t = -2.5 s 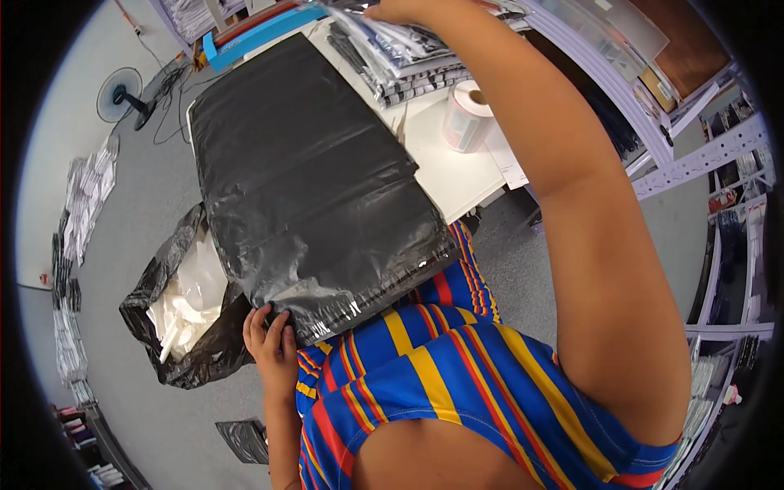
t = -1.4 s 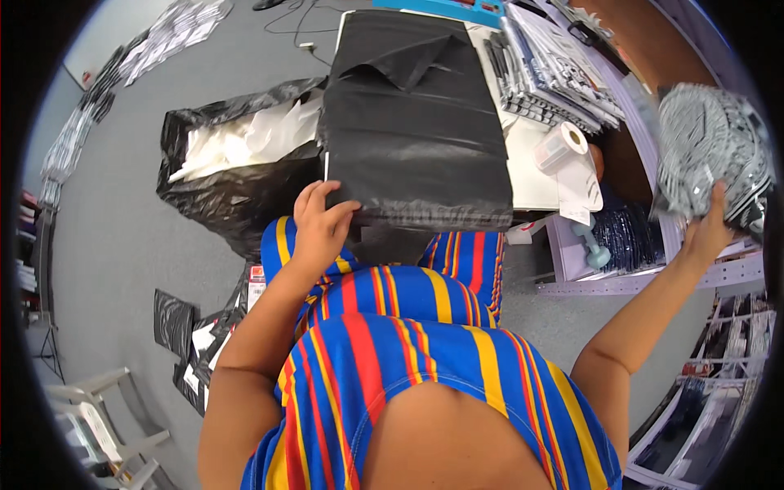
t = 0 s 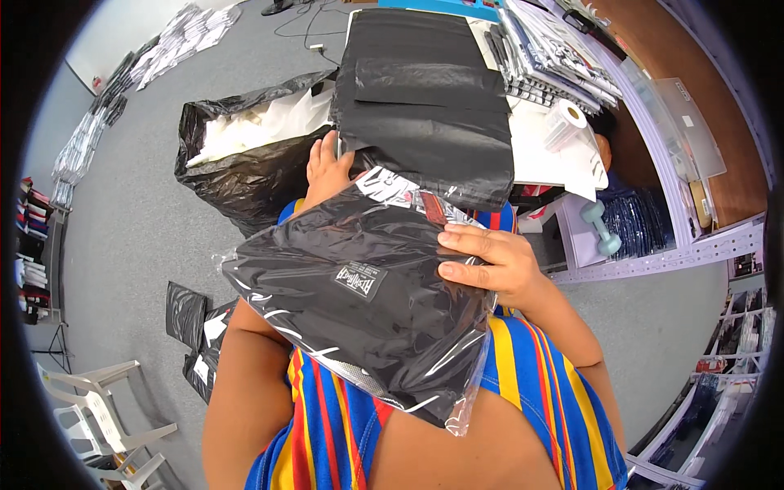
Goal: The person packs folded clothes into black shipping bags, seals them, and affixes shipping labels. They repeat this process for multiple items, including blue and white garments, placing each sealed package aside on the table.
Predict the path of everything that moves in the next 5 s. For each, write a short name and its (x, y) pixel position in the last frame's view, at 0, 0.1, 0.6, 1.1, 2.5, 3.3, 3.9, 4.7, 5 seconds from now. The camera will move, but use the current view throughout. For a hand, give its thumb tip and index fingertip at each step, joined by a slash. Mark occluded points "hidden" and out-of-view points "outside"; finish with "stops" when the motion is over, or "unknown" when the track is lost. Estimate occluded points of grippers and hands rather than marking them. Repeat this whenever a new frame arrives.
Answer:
black shirt in clear plastic: (365, 294) (365, 290) (438, 230) (424, 239) hidden hidden hidden hidden hidden
black shipping bag: (423, 110) (424, 110) (423, 109) (426, 135) outside (430, 123) (438, 126) (424, 132) (424, 132)
left hand: (367, 173)/(353, 151) (366, 173)/(350, 153) (350, 170)/(357, 152) (347, 221)/(331, 188) unknown
right hand: (466, 275)/(440, 268) (464, 275)/(440, 267) (521, 238)/(501, 218) (530, 213)/(543, 195) outside (369, 211)/(373, 202) (380, 198)/(383, 194) (451, 155)/(449, 134) (569, 151)/(566, 141)

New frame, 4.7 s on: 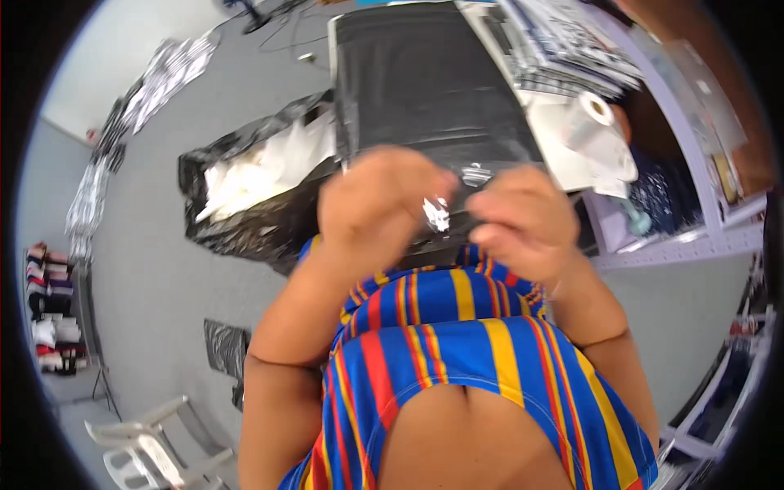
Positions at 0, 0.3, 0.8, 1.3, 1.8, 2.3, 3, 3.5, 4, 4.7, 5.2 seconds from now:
black shipping bag: (435, 104) (435, 104) (435, 104) (435, 104) (449, 135) (431, 118) stops
white packing slip: (609, 171) (609, 171) (609, 171) (609, 171) (609, 171) (614, 158) (470, 232) (405, 282) (464, 161) (454, 165) (454, 165)
barcode shipping label: hidden hidden hidden hidden hidden hidden hidden hidden (352, 310) (383, 267) (416, 226)
left hand: (429, 190)/(435, 191) (217, 193)/(210, 200) (206, 155)/(219, 156) (291, 184)/(298, 156) (367, 232)/(360, 233) (390, 211)/(383, 188) (461, 218)/(435, 219) (403, 258)/(370, 250) (371, 303)/(378, 259) (397, 259)/(386, 239) (370, 245)/(362, 240)
right hand: (474, 226)/(470, 207) (597, 159)/(592, 147) (591, 180)/(589, 170) (576, 199)/(576, 170) (554, 197)/(548, 188) (629, 206)/(631, 187) (478, 220)/(477, 198) (452, 226)/(455, 223) (497, 155)/(502, 157) (404, 277)/(381, 231) (454, 193)/(455, 185)

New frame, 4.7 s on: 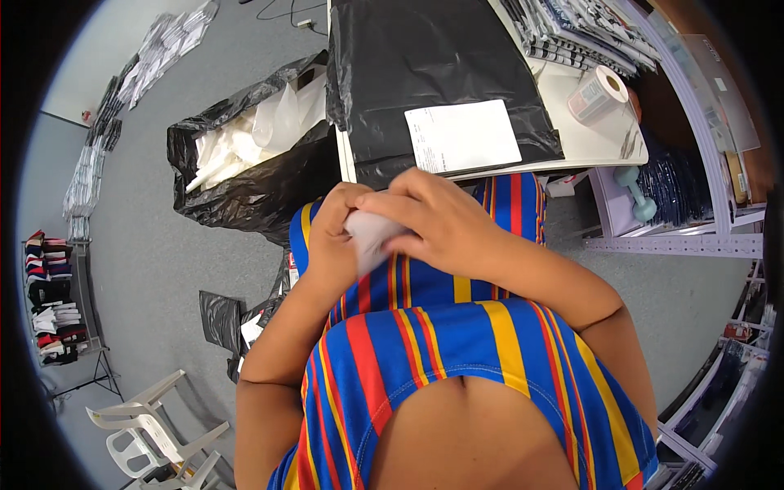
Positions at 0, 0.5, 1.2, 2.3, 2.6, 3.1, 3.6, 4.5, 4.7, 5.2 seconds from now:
black shipping bag: (435, 80) (435, 80) (435, 80) (433, 89) (419, 93) (444, 81) (452, 73) (452, 73) (452, 73) (441, 79)
barcode shipping label: (371, 235) (413, 188) (639, 92) (409, 4) (407, 49) (414, 62) (433, 52) stops
red sticker: hidden hidden hidden hidden hidden hidden hidden (516, 43) (462, 47) (472, 46)
left hand: (391, 227)/(378, 205) (362, 211)/(354, 205) (227, 129)/(226, 104) (408, 55)/(409, 36) (350, 46)/(346, 44) (387, 66)/(384, 47) (592, 102)/(600, 87) (438, 31)/(446, 16) (395, 41)/(392, 30) (407, 34)/(397, 29)
right hand: (397, 246)/(373, 195) (455, 157)/(456, 148) (678, 129)/(674, 120) (443, 17)/(443, 16) (435, 56)/(439, 54) (509, 71)/(525, 57) (595, 110)/(600, 101) (566, 73)/(563, 55) (495, 64)/(481, 46) (447, 72)/(457, 41)

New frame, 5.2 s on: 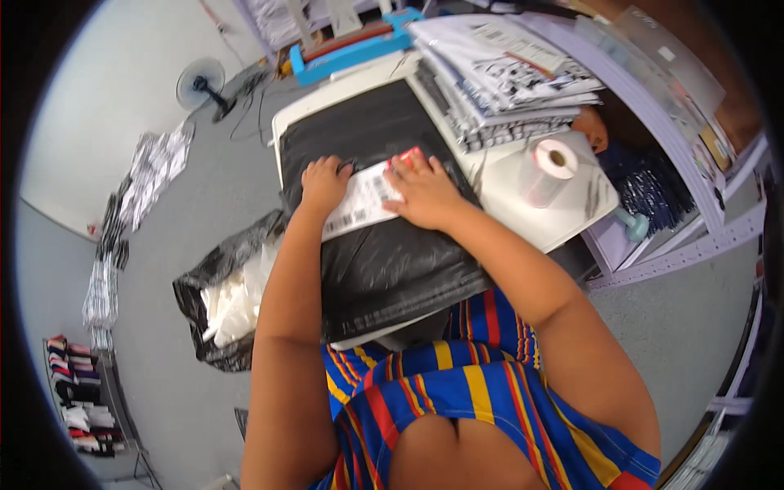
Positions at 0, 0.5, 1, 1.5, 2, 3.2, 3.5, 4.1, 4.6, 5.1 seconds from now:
black shipping bag: (386, 214) (251, 332) (298, 441) stops
barcode shipping label: (361, 202) (212, 360) hidden hidden hidden hidden hidden hidden hidden hidden
red sticker: (408, 159) (232, 274) (301, 416) stops
folded white shipping label and slip: (502, 39) (482, 39) (625, 137) (567, 197) (575, 197) stops
white printed shirts in clear plastic: (502, 67) (502, 67) (502, 67) (502, 67) (494, 69) (581, 23) (596, 87) (583, 254) (540, 316) (499, 323)
left hand: (347, 169)/(338, 164) (152, 342)/(144, 330) (246, 390)/(239, 384) (426, 49)/(419, 67) (426, 42)/(419, 50) outside (558, 41)/outside (469, 425)/(504, 421) (429, 437)/(463, 449) (455, 307)/(456, 282)
right hand: (389, 205)/(390, 168) (495, 51)/(497, 34) (640, 156)/(643, 143) (577, 194)/(578, 182) (602, 181)/(606, 168) (686, 73)/(674, 56) (672, 154)/(675, 116) (622, 240)/(615, 202) (616, 287)/(620, 240) (565, 326)/(548, 324)

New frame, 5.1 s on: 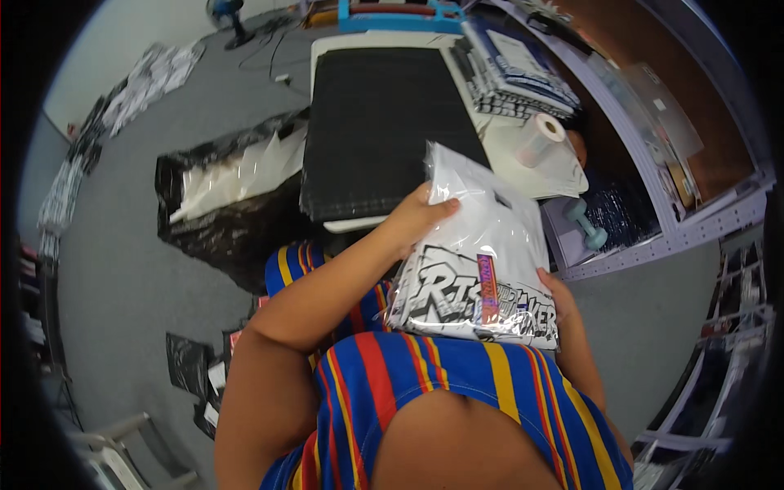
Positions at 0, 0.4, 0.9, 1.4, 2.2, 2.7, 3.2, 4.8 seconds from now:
black shipping bag: (380, 129) (380, 129) (389, 131) (383, 119) (367, 99) (392, 113) (384, 133) (408, 91)
white printed shirts in clear plastic: (478, 257) (479, 268) (473, 257) (464, 256) (455, 187) (477, 195) (392, 237) hidden
left hand: (460, 204)/(460, 191) (419, 203)/(409, 173) (378, 194)/(386, 180) (381, 190)/(387, 157) (362, 159)/(348, 131) (396, 182)/(406, 162) (314, 217)/(301, 201) unknown
right hand: (538, 269)/(519, 272) (523, 293)/(517, 290) (518, 289)/(514, 300) (512, 294)/(509, 298) (491, 224)/(476, 218) (483, 225)/(470, 217) (474, 186)/(474, 174) unknown

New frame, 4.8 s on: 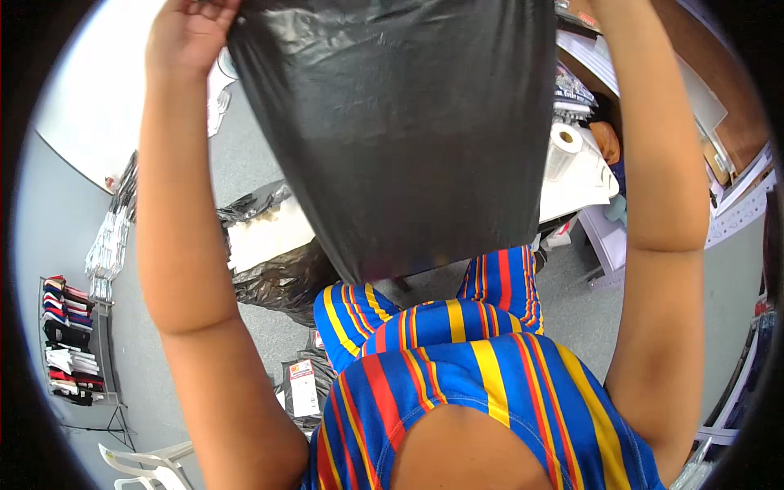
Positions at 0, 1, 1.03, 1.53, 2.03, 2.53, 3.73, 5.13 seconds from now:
black shipping bag: (410, 135) (441, 203) (442, 204) (440, 204) (438, 205) (419, 200) stops
folded white shipping label and slip: (592, 178) (592, 178) (592, 178) (592, 178) (592, 178) (592, 178) (592, 178) (595, 216)
clear adhesive liner strip: hidden hidden hidden hidden (449, 268) (533, 238) hidden hidden
left hand: outside (403, 296)/(406, 297) (405, 296)/(407, 297) (400, 303)/(400, 306) (388, 304)/(388, 309) (452, 269)/(469, 230) (250, 225)/(241, 209) (496, 235)/(494, 223)

